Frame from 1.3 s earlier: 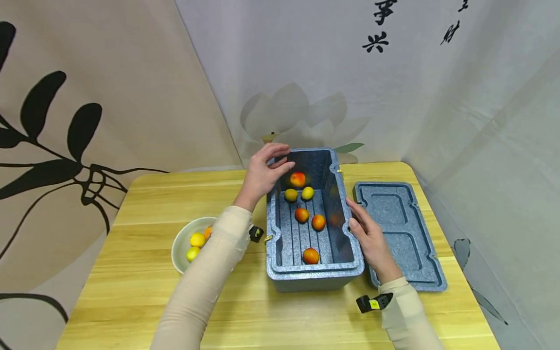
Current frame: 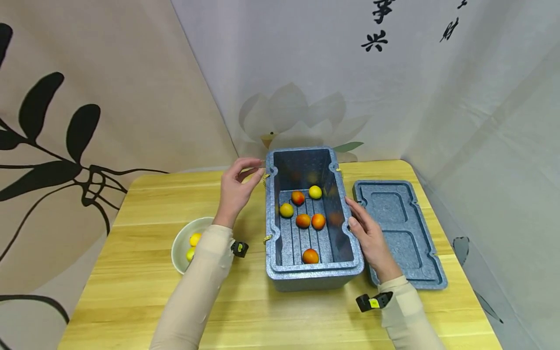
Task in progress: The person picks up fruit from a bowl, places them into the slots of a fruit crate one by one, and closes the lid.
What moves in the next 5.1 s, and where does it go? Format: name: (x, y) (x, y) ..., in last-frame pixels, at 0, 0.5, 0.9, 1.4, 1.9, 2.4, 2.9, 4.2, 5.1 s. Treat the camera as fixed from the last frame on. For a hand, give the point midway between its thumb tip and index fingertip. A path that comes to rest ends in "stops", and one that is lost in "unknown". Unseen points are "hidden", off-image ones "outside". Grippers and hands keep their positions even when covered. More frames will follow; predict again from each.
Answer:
left hand: (256, 168) (244, 181) (227, 195) (226, 206) (224, 214) (217, 226) (214, 231) (220, 239) (221, 239)

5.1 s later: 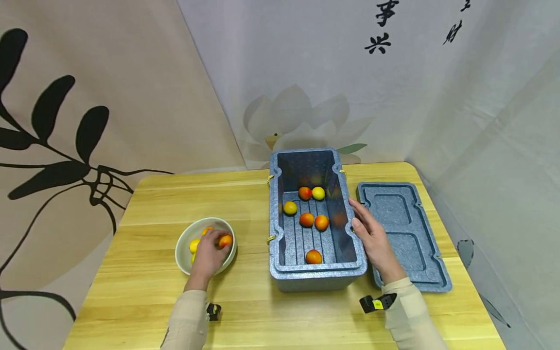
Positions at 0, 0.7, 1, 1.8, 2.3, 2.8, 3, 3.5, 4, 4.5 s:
red-orange peach: (225, 241) (224, 236) (222, 229) (235, 210) (245, 195) (249, 185) (254, 185) (264, 177) (274, 171) (284, 162)
left hand: (225, 239) (223, 233) (221, 228) (231, 210) (240, 194) (246, 186) (250, 185) (260, 177) (270, 171) (281, 161)

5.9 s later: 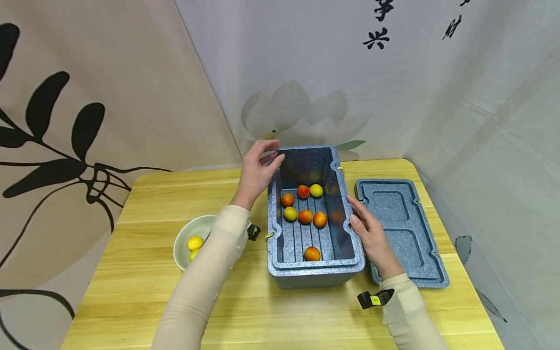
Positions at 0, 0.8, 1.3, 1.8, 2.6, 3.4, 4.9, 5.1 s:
left hand: (277, 150) (272, 160) (255, 170) (227, 181) (197, 218) (198, 245) (201, 250) (202, 249)

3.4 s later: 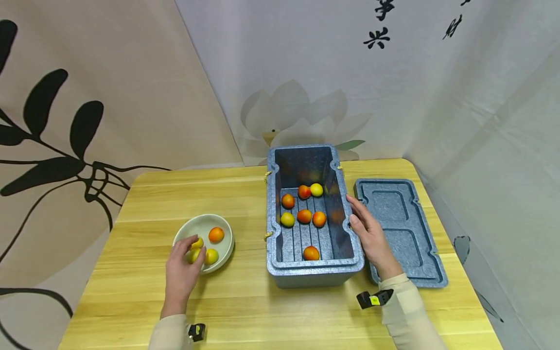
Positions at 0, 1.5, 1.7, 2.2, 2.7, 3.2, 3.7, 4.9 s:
yellow lemon: (197, 256) (203, 253) (203, 252) (200, 244) (198, 238) (201, 229) (209, 217) (224, 187)
left hand: (197, 244) (200, 249) (201, 248) (198, 243) (196, 238) (197, 230) (205, 217) (221, 187)

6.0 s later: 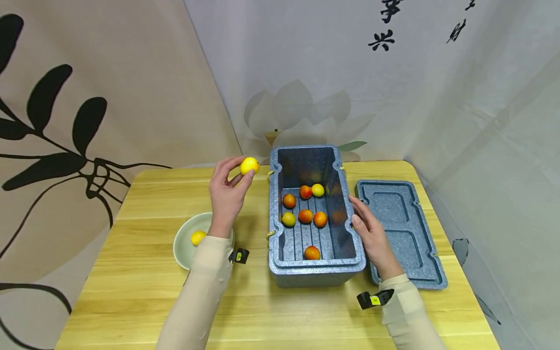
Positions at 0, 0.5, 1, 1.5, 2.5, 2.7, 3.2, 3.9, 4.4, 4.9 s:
yellow lemon: (249, 167) (255, 164) (265, 160) (270, 157) (288, 146) (291, 143) (303, 149) (326, 249) stops
left hand: (244, 166) (251, 162) (260, 158) (265, 157) (283, 145) (288, 142) (299, 148) (295, 152) (280, 161) (273, 165)

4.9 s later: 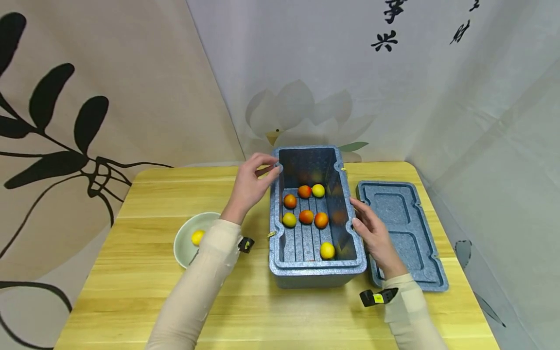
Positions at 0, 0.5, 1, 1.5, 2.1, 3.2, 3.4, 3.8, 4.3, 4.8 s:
left hand: (274, 166) (255, 173) (223, 196) (195, 215) (197, 235) (210, 249) stops

